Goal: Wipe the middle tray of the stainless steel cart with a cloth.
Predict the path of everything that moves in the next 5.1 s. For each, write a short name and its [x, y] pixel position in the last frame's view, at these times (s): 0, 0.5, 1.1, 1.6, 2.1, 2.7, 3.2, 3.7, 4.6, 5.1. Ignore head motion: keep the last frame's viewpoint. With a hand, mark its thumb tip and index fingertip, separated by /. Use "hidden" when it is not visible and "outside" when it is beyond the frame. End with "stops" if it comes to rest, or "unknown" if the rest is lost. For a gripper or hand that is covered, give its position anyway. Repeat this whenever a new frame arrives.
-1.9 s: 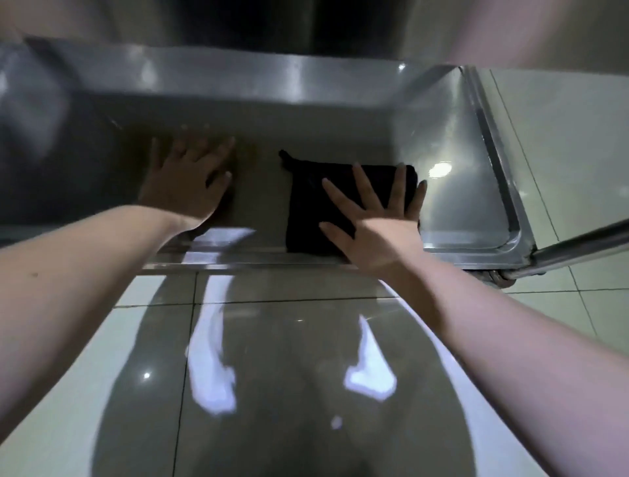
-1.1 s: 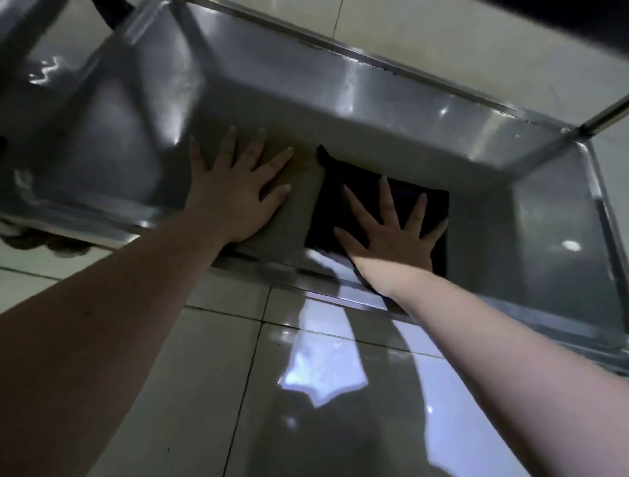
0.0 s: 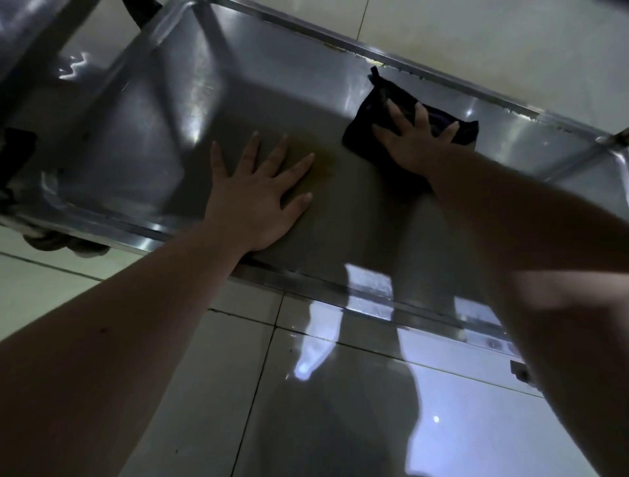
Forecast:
dark purple and black cloth: [409, 130] [409, 142] [396, 168] [379, 226] [445, 261] [355, 245] [333, 121] [309, 166] [413, 143] [297, 109]
left hand: [310, 191]/[311, 149] [312, 187]/[311, 145] [312, 188]/[309, 145] [309, 188]/[311, 147] [311, 190]/[311, 150] [208, 154]/[206, 117] stops
right hand: [371, 127]/[387, 106] [374, 144]/[390, 117] [362, 170]/[375, 137] [333, 237]/[347, 193] [396, 269]/[412, 225] [306, 259]/[317, 211] [287, 118]/[307, 93] [263, 174]/[276, 132] [380, 144]/[394, 127] [251, 114]/[263, 82]

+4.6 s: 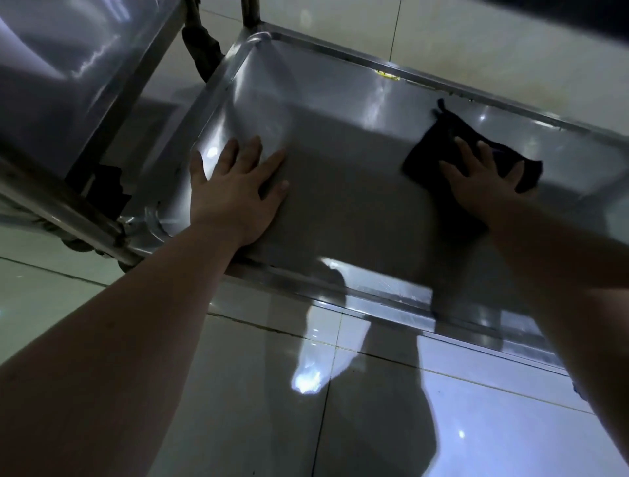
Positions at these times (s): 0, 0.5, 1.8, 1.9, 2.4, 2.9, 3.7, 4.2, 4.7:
dark purple and black cloth: [470, 165] [358, 136] [412, 153] [386, 152] [386, 227] [487, 276] [344, 237] [283, 185] [232, 223]
left hand: [283, 178]/[279, 145] [283, 180]/[279, 146] [312, 200]/[311, 155] [310, 203]/[306, 155] [307, 203]/[309, 158] [299, 202]/[304, 164] [398, 263]/[393, 213] [344, 205]/[320, 150] [298, 247]/[280, 186]
right hand: [437, 167]/[447, 149] [316, 143]/[324, 112] [368, 154]/[380, 127] [342, 161]/[351, 130] [341, 241]/[352, 199] [442, 284]/[456, 243] [410, 234]/[421, 196] [373, 249]/[383, 211] [324, 200]/[334, 167]

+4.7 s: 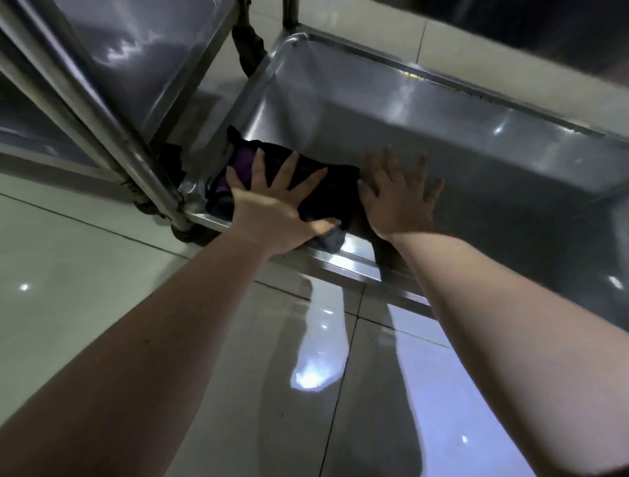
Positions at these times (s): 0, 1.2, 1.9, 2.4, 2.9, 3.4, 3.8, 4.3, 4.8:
dark purple and black cloth: [283, 194] [261, 196] [312, 115] [272, 197] [308, 126] [335, 128] [285, 120] [265, 160] [283, 203]
left hand: [338, 216]/[323, 165] [313, 218]/[302, 162] [362, 134]/[344, 94] [318, 224]/[305, 173] [357, 151]/[343, 110] [387, 145]/[366, 104] [331, 137]/[314, 98] [312, 182]/[302, 138] [324, 234]/[315, 178]
right hand: [360, 180]/[370, 152] [362, 194]/[373, 162] [367, 197]/[382, 165] [366, 200]/[381, 166] [368, 198]/[382, 165] [365, 204]/[385, 170] [399, 217]/[421, 183] stops

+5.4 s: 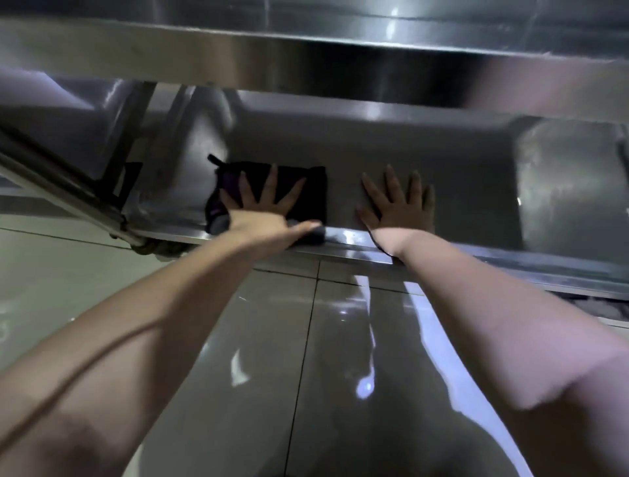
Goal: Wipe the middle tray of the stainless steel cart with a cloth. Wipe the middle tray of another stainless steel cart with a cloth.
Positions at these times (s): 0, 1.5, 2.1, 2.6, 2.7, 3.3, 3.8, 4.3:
dark purple and black cloth: [267, 200] [445, 209] [479, 231] outside hidden hidden hidden hidden
left hand: [318, 221]/[300, 180] [446, 243]/[443, 236] [454, 234]/[451, 224] outside unknown
right hand: [358, 208]/[364, 176] [478, 253]/[474, 241] [503, 258]/[507, 226] outside unknown

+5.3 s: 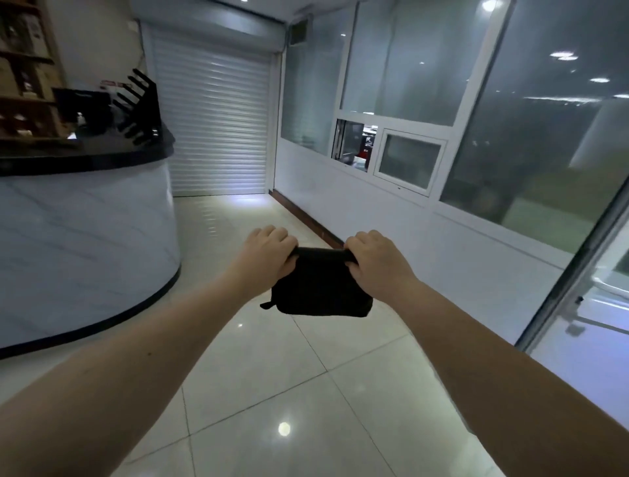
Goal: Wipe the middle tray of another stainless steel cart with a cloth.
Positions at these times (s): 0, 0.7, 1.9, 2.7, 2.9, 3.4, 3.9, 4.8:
dark purple and black cloth: [320, 282] [161, 227] outside outside outside outside outside outside
left hand: [295, 252]/[289, 247] [137, 210]/[133, 209] outside outside outside outside outside outside
right hand: [349, 255]/[350, 251] [179, 207]/[178, 205] outside outside outside outside outside outside

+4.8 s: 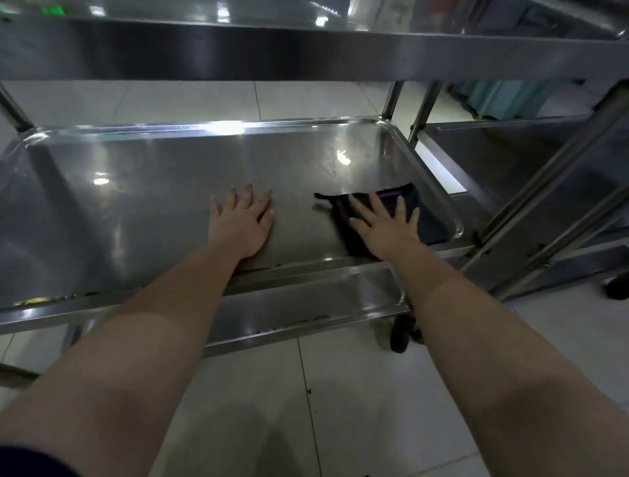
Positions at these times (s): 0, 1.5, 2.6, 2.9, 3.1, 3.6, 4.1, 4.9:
dark purple and black cloth: [386, 220] [362, 187] [359, 226] [393, 221] [331, 230] [326, 230] [304, 232] [200, 246]
left hand: [270, 209]/[267, 188] [269, 211]/[264, 188] [267, 212]/[264, 190] [270, 211]/[265, 190] [267, 211]/[263, 190] [148, 221]/[152, 199] [142, 221]/[146, 198] [226, 234]/[229, 208]
right hand: [350, 221]/[350, 197] [331, 185]/[337, 165] [333, 227]/[337, 199] [353, 219]/[363, 195] [289, 233]/[300, 203] [284, 231]/[298, 203] [262, 234]/[285, 206] [244, 218]/[250, 195]

